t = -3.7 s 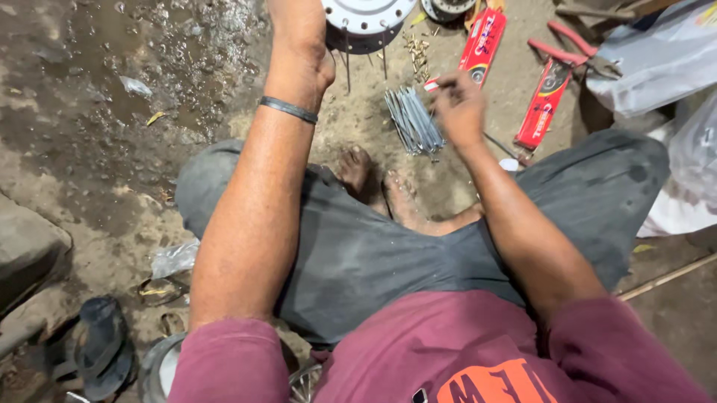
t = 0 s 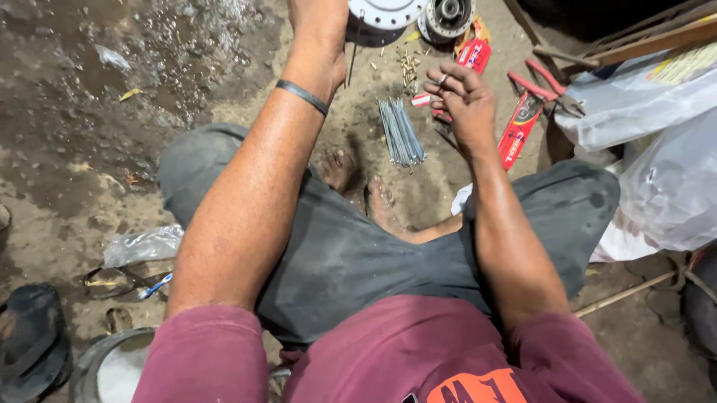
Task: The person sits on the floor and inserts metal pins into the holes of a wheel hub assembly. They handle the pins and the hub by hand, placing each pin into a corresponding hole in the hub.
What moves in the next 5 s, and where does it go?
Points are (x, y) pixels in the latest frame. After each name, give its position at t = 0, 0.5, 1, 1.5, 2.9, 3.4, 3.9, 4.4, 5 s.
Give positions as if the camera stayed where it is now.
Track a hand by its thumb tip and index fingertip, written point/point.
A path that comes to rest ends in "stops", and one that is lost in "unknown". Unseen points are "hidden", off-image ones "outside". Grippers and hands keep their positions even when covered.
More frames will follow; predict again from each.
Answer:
silver wheel hub: (381, 11) outside outside outside (386, 9) (385, 16) (384, 23) outside outside
small bunch of metal spokes: (444, 81) (486, 57) (497, 52) (447, 56) hidden hidden hidden hidden hidden
small bunch of metal spokes: hidden hidden hidden hidden hidden hidden (415, 124) (417, 122) (535, 65)
right hand: (442, 86)/(441, 71) (498, 51)/(483, 42) (503, 47)/(492, 39) (410, 19)/(425, 7) (418, 88)/(442, 39) (406, 137)/(409, 132) (414, 135)/(429, 110) (419, 116)/(416, 111) (530, 64)/(519, 45)

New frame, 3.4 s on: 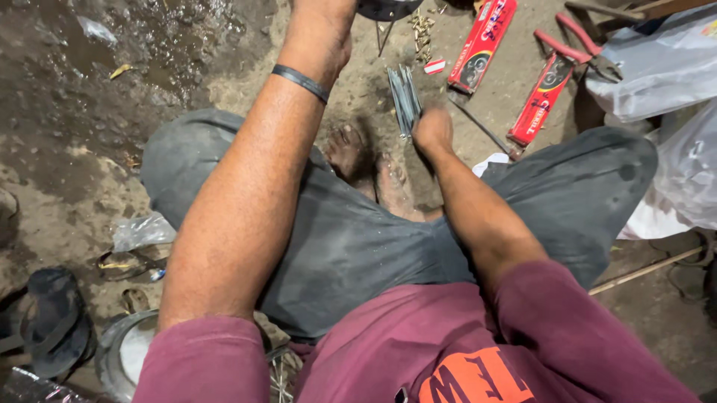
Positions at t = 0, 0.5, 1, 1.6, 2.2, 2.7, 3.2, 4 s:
small bunch of metal spokes: hidden (428, 96) (430, 94) (583, 30) (519, 17) outside hidden hidden
single metal spoke: hidden hidden hidden (357, 99) (357, 99) (357, 99) (365, 88) outside
right hand: (418, 110)/(421, 104) (426, 108)/(444, 78) (433, 87)/(429, 81) (577, 30)/(563, 4) (506, 7)/outside outside (364, 93)/(365, 80) outside

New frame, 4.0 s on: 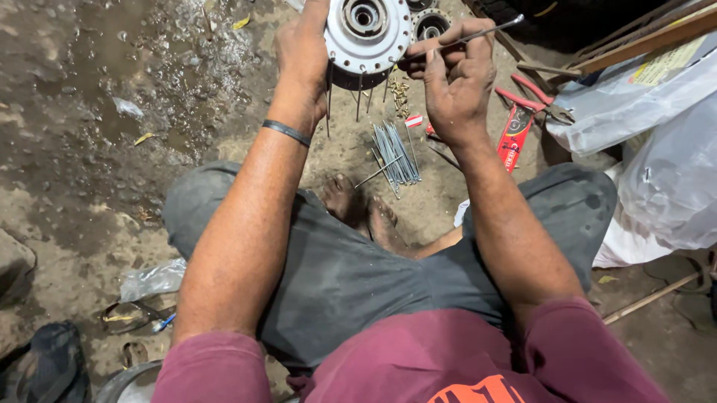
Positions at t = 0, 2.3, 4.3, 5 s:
silver wheel hub: (365, 34) (370, 56) (359, 53) (353, 32)
single metal spoke: (379, 171) (426, 54) hidden hidden
small bunch of metal spokes: hidden hidden (396, 151) (448, 52)
left hand: outside/(343, 16) (327, 34)/(327, 48) (310, 22)/(313, 37) outside/(328, 37)
right hand: (430, 48)/(443, 34) (439, 56)/(451, 39) (402, 147)/(389, 138) (438, 46)/(438, 38)

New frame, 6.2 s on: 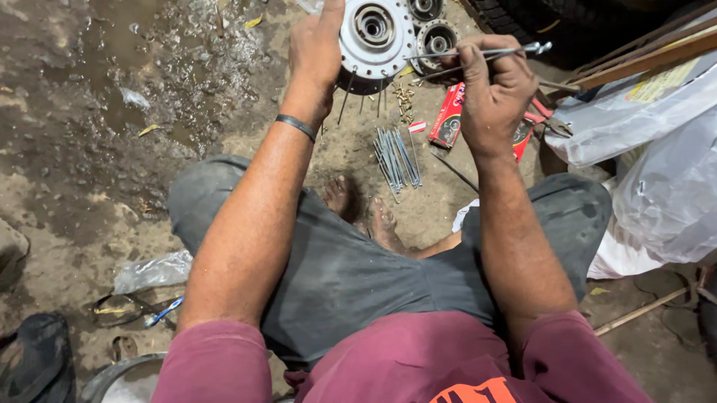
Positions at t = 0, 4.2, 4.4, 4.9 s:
silver wheel hub: (374, 38) hidden (364, 28) (360, 25)
small bunch of metal spokes: hidden (483, 57) (496, 87) (433, 95)
right hand: (465, 40)/(457, 50) (486, 54)/(484, 48) (469, 60)/(462, 62) (437, 84)/(403, 75)

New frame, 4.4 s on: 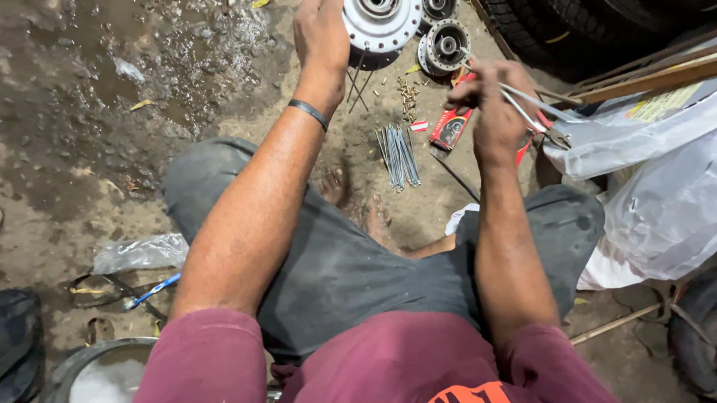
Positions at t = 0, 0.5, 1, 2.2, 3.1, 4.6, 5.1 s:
silver wheel hub: (379, 19) (375, 16) (385, 21) (388, 31) (391, 31) (406, 72) (394, 71)
small bunch of metal spokes: (510, 93) (449, 95) (468, 54) (467, 55) (475, 53) hidden hidden
left hand: outside/(337, 11) outside/(337, 19) outside outside/(354, 22) outside/(357, 25) (401, 12)/(364, 7) unknown
right hand: (486, 63)/(477, 64) (456, 84)/(420, 71) (426, 56)/(425, 49) (466, 46)/(492, 39) (479, 41)/(505, 39) (423, 65)/(413, 63) (420, 45)/(413, 55)

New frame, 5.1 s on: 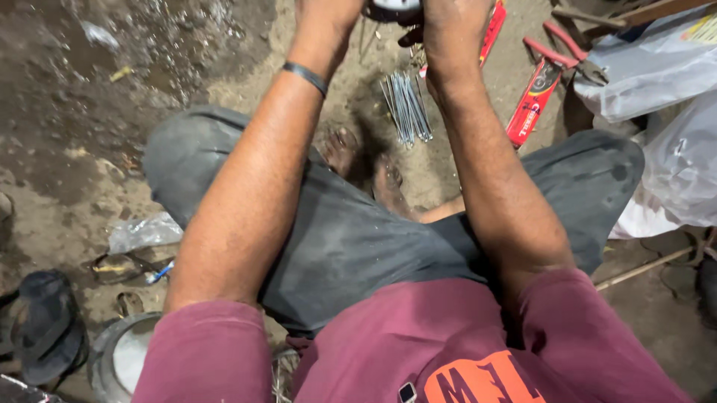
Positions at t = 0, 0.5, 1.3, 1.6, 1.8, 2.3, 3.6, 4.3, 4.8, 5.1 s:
silver wheel hub: (394, 8) outside outside outside outside outside outside outside outside outside
small bunch of metal spokes: hidden hidden (478, 7) (501, 25) (520, 25) (453, 38) outside hidden hidden hidden
small bunch of metal spokes: hidden hidden hidden hidden hidden hidden hidden (411, 103) (437, 65) outside
right hand: outside (388, 104)/(422, 82) (476, 17)/(471, 13) (486, 11)/(476, 9) (521, 20)/(490, 9) (445, 28)/(428, 16) (409, 36)/(417, 23) (399, 107)/(418, 99) (435, 77)/(432, 57) outside

